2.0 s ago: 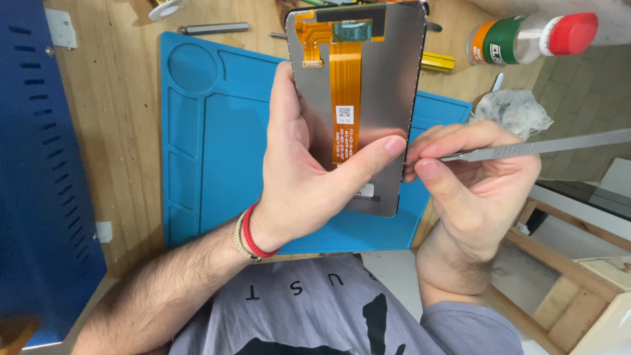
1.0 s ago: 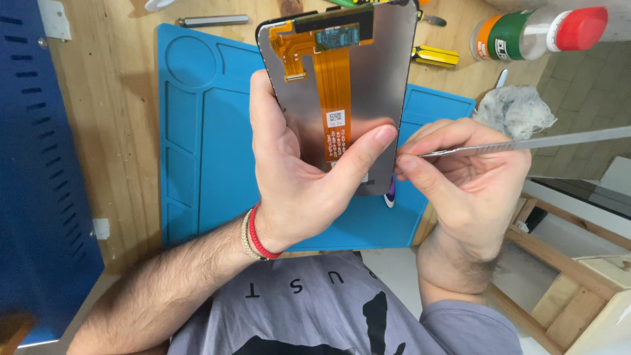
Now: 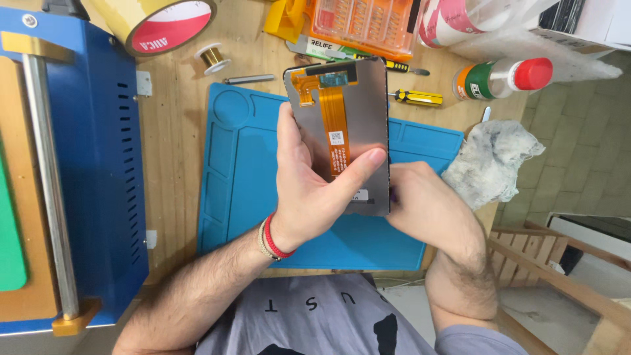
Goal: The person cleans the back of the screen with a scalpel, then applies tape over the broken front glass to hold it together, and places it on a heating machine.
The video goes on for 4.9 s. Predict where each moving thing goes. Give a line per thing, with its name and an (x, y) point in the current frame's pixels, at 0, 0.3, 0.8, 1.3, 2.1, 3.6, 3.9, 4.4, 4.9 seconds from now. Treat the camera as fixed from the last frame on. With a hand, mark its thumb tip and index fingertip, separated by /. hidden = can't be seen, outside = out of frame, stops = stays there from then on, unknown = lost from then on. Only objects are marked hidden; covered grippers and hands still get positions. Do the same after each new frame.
phone screen with orange flex cable: (343, 136) (352, 140) (360, 140) (363, 144) (342, 132) (342, 131) (345, 134) (341, 133) (348, 134)
left hand: (381, 155)/(326, 128) (385, 158)/(334, 129) (389, 160)/(337, 139) (384, 160)/(340, 137) (379, 152)/(330, 113) (377, 152)/(319, 133) (382, 149)/(336, 109) (377, 147)/(330, 108) (380, 156)/(327, 130)
right hand: (384, 197)/(386, 205) (384, 170)/(383, 177) (389, 170)/(388, 174) (387, 165)/(388, 169) (389, 176)/(391, 178) (415, 145)/(413, 148) (452, 146)/(464, 138) (395, 180)/(390, 180) (408, 155)/(404, 158)

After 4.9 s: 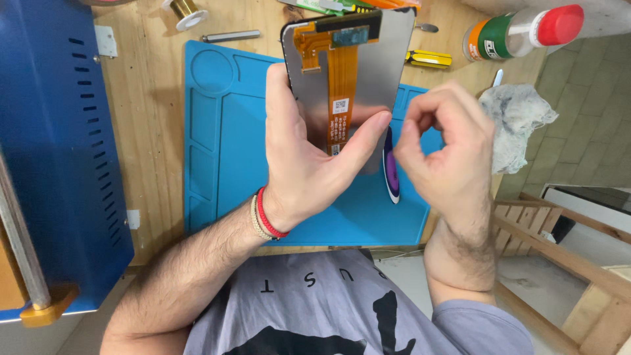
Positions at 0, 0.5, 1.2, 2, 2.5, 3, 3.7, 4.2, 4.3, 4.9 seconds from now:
phone screen with orange flex cable: (347, 95) (342, 92) (370, 111) (300, 86) (301, 90) (351, 115) (375, 122) (378, 131) (377, 142) (371, 137)
metal scalpel: hidden hidden hidden hidden hidden (432, 93) (562, 104) (514, 105) (527, 114) (520, 114)
left hand: (385, 121)/(324, 90) (381, 114)/(310, 57) (407, 160)/(339, 109) (302, 79)/(276, 43) (298, 83)/(283, 39) (366, 135)/(331, 88) (390, 147)/(364, 75) (389, 125)/(378, 85) (396, 130)/(386, 100) (388, 119)/(360, 84)
right hand: (415, 121)/(410, 124) (431, 136)/(418, 129) (409, 150)/(420, 141) (342, 143)/(343, 122) (355, 127)/(358, 138) (433, 87)/(430, 84) (564, 110)/(529, 99) (455, 134)/(477, 119) (462, 129)/(480, 119) (431, 115)/(451, 118)

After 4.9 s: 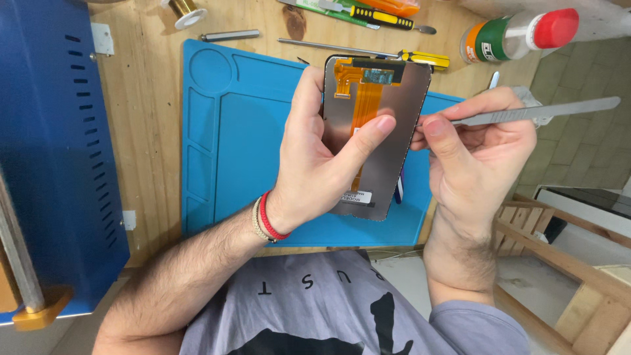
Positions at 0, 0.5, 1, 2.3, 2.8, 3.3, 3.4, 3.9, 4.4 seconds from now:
phone screen with orange flex cable: (371, 136) (350, 121) (333, 111) (343, 118) (354, 123) (326, 104) (328, 104) (326, 106) (322, 108)
metal scalpel: (518, 114) (501, 122) (495, 125) (508, 113) (504, 117) (515, 131) (512, 132) (492, 137) (488, 130)
left hand: (389, 118)/(360, 82) (361, 93)/(332, 71) (340, 80)/(310, 59) (374, 108)/(326, 65) (404, 158)/(331, 94) (364, 97)/(299, 52) (369, 104)/(301, 62) (370, 110)/(294, 71) (362, 111)/(282, 91)
right hand: (430, 115)/(450, 118) (399, 133)/(426, 132) (389, 147)/(416, 144) (425, 138)/(441, 129) (421, 132)/(437, 127) (445, 133)/(450, 131) (430, 138)/(442, 133) (396, 142)/(418, 145) (388, 141)/(409, 142)

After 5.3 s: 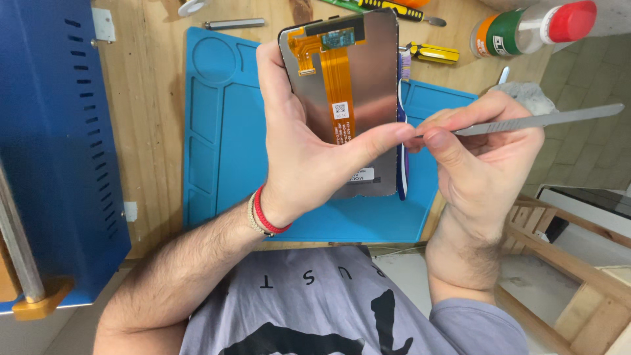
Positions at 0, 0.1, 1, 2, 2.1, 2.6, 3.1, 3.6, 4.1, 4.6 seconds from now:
phone screen with orange flex cable: (347, 104) (352, 108) (331, 97) (349, 109) (348, 109) (346, 105) (339, 104) (323, 96) (345, 104) (346, 101)
metal scalpel: (518, 123) (519, 127) (518, 166) (513, 134) (513, 134) (513, 137) (510, 135) (507, 115) (515, 139) (527, 128)
left hand: (406, 126)/(315, 54) (415, 137)/(320, 54) (387, 103)/(301, 41) (399, 123)/(330, 47) (398, 123)/(330, 44) (398, 121)/(321, 45) (394, 116)/(313, 49) (373, 90)/(290, 32) (398, 124)/(317, 64) (407, 122)/(309, 40)
right hand: (429, 128)/(446, 129) (427, 132)/(448, 132) (427, 163)/(419, 154) (435, 155)/(427, 144) (432, 153)/(425, 145) (427, 148)/(424, 145) (418, 146)/(414, 149) (415, 140)/(416, 140) (412, 128)/(430, 137) (440, 117)/(450, 125)

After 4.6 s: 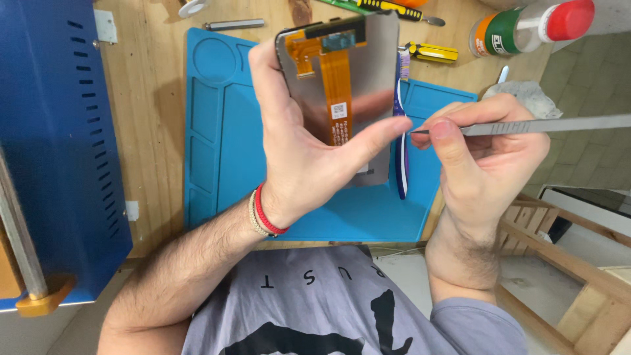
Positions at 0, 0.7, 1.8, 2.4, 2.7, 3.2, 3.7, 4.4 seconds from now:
phone screen with orange flex cable: (344, 101) (350, 100) (349, 47) (408, 147) (393, 153) (385, 149) (373, 138) (344, 113)
metal scalpel: (525, 126) (529, 132) (476, 89) (531, 105) (571, 118) (539, 129) (529, 135) (509, 131)
left hand: (405, 121)/(307, 40) (341, 124)/(324, 47) (339, 137)/(298, 30) (427, 181)/(406, 142) (424, 163)/(407, 139) (407, 131)/(399, 111) (397, 118)/(380, 95) (358, 83)/(342, 63)
right hand: (437, 116)/(448, 124) (457, 126)/(462, 128) (446, 102)/(432, 110) (435, 117)/(443, 119) (538, 121)/(529, 113) (467, 124)/(475, 123) (433, 129)/(455, 133) (396, 139)/(421, 138)

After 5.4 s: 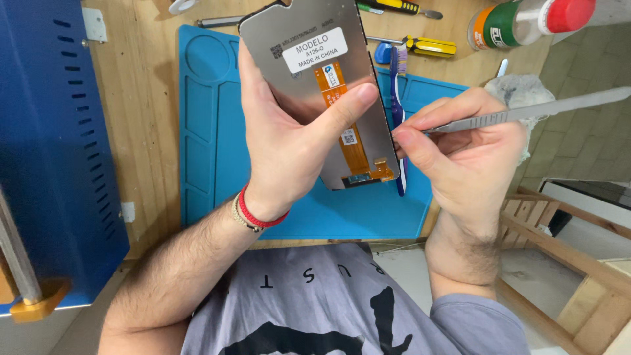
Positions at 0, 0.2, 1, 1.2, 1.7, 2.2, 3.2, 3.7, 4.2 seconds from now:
phone screen with orange flex cable: (329, 94) (318, 93) (293, 86) (306, 90) (315, 98) (325, 101) (323, 96) (309, 89) (320, 92)
metal scalpel: (513, 115) (508, 119) (444, 85) hidden hidden hidden hidden hidden hidden
left hand: (370, 88)/(302, 31) (360, 81)/(290, 31) (306, 44)/(261, 8) (325, 59)/(280, 15) (338, 70)/(299, 23) (369, 94)/(290, 12) (367, 75)/(302, 9) (353, 64)/(273, 4) (364, 73)/(293, 14)
right hand: (396, 127)/(421, 126) (392, 139)/(416, 136) (379, 145)/(378, 127) (373, 164)/(359, 151) (386, 158)/(358, 136) (392, 182)/(396, 185) (435, 117)/(426, 139) (384, 148)/(384, 142) (427, 112)/(403, 133)

